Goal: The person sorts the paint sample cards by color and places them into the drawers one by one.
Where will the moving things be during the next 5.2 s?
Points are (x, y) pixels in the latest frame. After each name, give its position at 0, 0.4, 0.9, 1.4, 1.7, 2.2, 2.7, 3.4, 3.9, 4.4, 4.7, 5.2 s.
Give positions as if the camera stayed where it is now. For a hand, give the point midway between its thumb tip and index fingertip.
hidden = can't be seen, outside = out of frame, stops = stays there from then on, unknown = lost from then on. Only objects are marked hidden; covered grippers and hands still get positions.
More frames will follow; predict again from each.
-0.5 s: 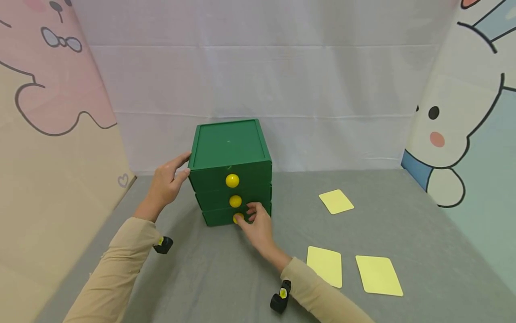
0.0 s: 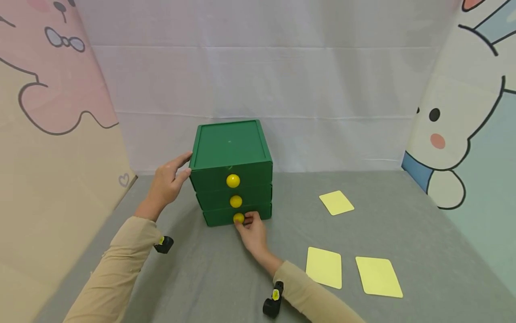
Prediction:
green drawer with yellow knob: (237, 215) (238, 216) (238, 222) (239, 231) (240, 237) (241, 243) stops
yellow paint sample card: (324, 267) (324, 267) (324, 267) (324, 267) (324, 267) (324, 267) (324, 267) (324, 267) (324, 267) (324, 267) (324, 263) (310, 232)
right hand: (238, 218) (238, 218) (238, 229) (240, 240) (242, 248) (243, 255) (244, 255) (301, 245) (324, 262) (328, 258) (329, 247) (315, 218)

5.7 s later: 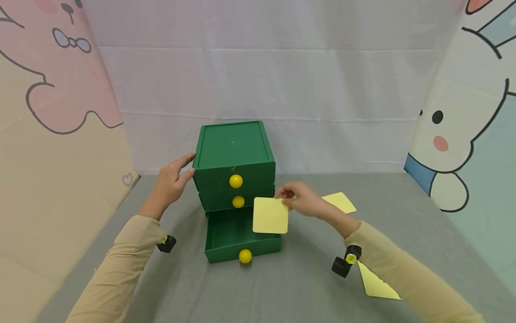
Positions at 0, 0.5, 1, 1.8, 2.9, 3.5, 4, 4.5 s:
yellow paint sample card: (270, 215) (247, 224) (233, 231) (227, 236) stops
right hand: (277, 202) (254, 211) (242, 220) (234, 227) (245, 216) (295, 217) (338, 227) (367, 249)

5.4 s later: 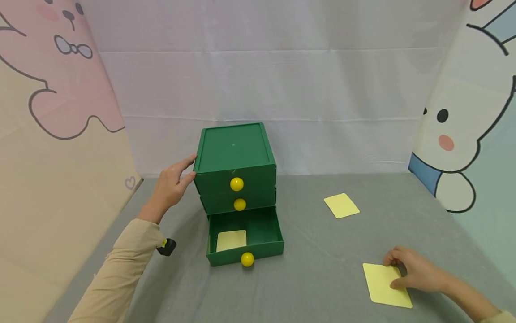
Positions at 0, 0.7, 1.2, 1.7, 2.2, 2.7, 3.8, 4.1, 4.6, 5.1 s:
yellow paint sample card: (386, 285) (386, 286) (388, 286) (384, 281) (344, 245) (307, 227) (250, 230) (244, 234) (241, 237) (240, 237)
right hand: (386, 278) (386, 283) (389, 279) (384, 264) (345, 229) (311, 212) (256, 217) (250, 224) (247, 229) (247, 229)

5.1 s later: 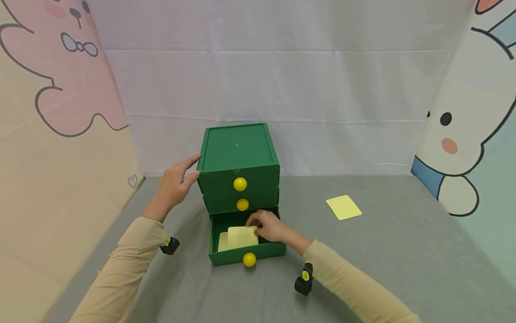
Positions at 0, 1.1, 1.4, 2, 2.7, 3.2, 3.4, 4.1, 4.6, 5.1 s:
yellow paint sample card: (344, 207) (344, 207) (344, 207) (342, 207) (340, 209) (325, 202) (314, 203) (272, 219) (263, 229) (258, 235)
right hand: (249, 229) (321, 202) (349, 205) (349, 211) (351, 203) (335, 193) (323, 192) (279, 206) (267, 216) (262, 225)

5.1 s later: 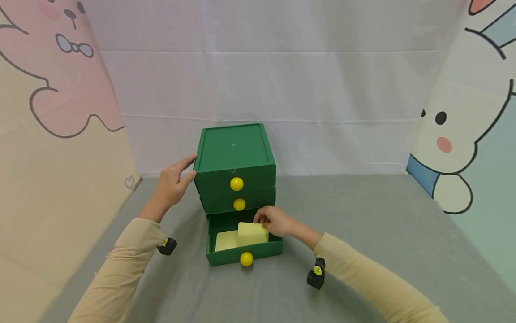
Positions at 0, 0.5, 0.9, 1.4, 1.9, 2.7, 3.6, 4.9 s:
green drawer with yellow knob: (244, 249) (244, 249) (244, 249) (244, 249) (244, 249) (244, 248) (241, 233) (241, 218)
right hand: (259, 224) (257, 225) (260, 220) (271, 222) (256, 264) (245, 258) (242, 240) (242, 220)

